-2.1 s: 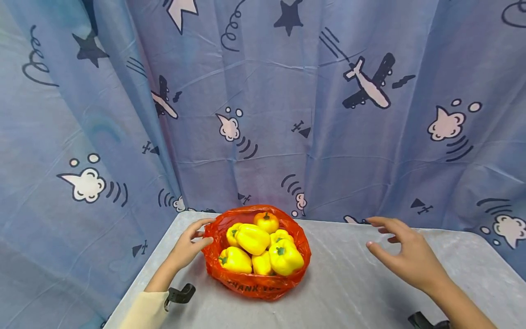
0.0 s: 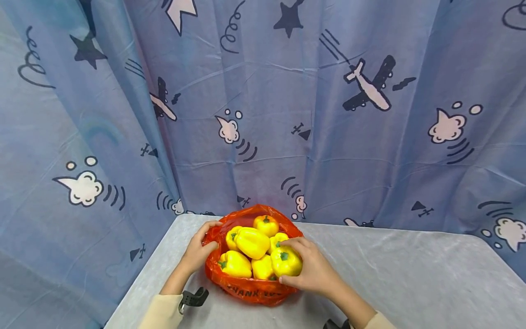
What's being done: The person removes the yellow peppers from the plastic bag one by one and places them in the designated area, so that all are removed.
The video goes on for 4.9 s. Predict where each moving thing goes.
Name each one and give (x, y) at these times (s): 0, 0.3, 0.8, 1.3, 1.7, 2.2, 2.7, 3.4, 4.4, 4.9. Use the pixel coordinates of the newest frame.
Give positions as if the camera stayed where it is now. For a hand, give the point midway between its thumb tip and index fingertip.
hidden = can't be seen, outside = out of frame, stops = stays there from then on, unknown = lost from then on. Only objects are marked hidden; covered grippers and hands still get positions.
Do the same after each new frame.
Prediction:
yellow bell pepper: (286, 262) (286, 261) (288, 255) (301, 239) (317, 227) (329, 227) (335, 231) (337, 238) (338, 241) (340, 242)
right hand: (288, 260) (289, 260) (290, 253) (304, 235) (320, 223) (333, 222) (340, 225) (342, 231) (342, 235) (344, 227)

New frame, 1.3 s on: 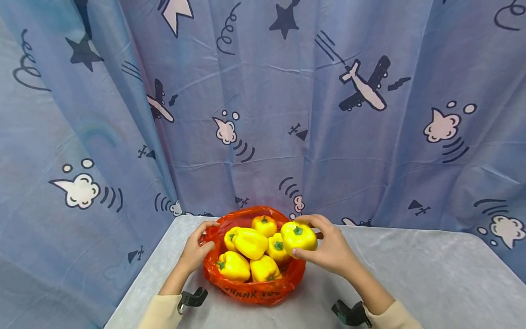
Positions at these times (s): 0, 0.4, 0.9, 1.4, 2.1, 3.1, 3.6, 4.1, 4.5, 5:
yellow bell pepper: (299, 239) (315, 226) (326, 226) (333, 230) (335, 237) (336, 240) stops
right hand: (302, 235) (318, 223) (330, 221) (338, 225) (340, 231) (340, 234) (341, 227) (333, 224) (321, 225) (303, 225)

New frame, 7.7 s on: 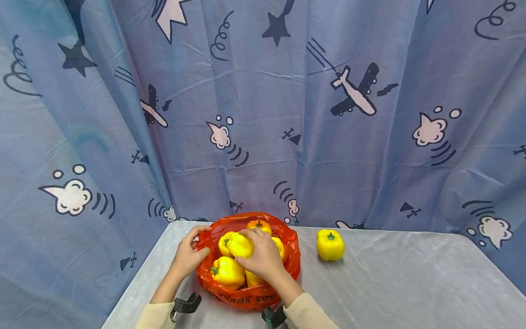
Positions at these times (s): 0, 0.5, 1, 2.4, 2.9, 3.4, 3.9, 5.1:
yellow bell pepper: (242, 247) (241, 246) (252, 243) (329, 226) (352, 231) (362, 244) (360, 249) (356, 247)
right hand: (247, 245) (245, 244) (255, 239) (334, 220) (360, 224) (368, 234) (366, 238) (362, 239)

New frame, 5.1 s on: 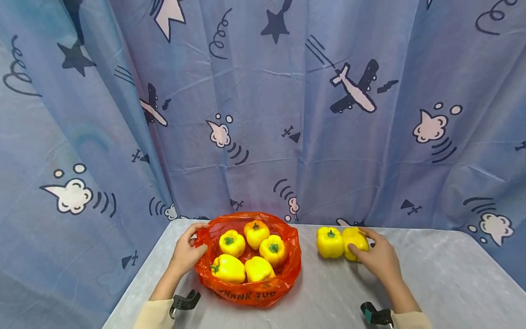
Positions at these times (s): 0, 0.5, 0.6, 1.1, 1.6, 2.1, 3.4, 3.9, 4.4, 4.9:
right hand: (362, 236) (360, 230) (359, 229) (340, 228) (299, 237) (270, 249) (259, 263) (257, 267) (261, 263) (264, 257)

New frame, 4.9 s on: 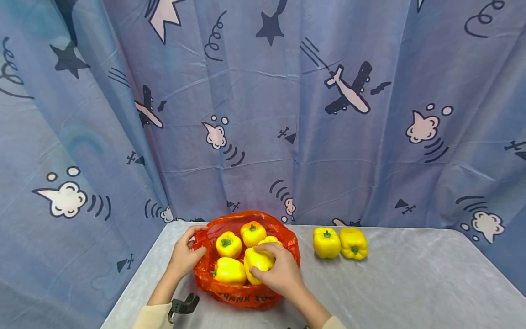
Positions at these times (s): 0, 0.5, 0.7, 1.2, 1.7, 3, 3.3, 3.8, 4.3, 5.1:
yellow bell pepper: (258, 264) (261, 261) (263, 259) (275, 250) (308, 235) (378, 233) (384, 238) (383, 245) (381, 247) (381, 249)
right hand: (261, 258) (263, 253) (266, 250) (280, 241) (312, 228) (381, 225) (386, 229) (387, 235) (385, 237) (384, 239)

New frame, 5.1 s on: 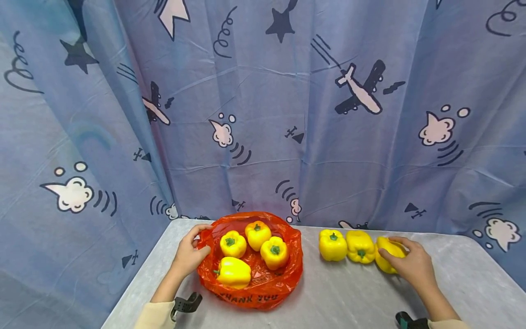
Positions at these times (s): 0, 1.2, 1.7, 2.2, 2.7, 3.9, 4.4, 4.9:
right hand: (393, 243) (376, 232) (350, 232) (319, 234) (288, 241) (244, 263) (241, 266) (241, 269)

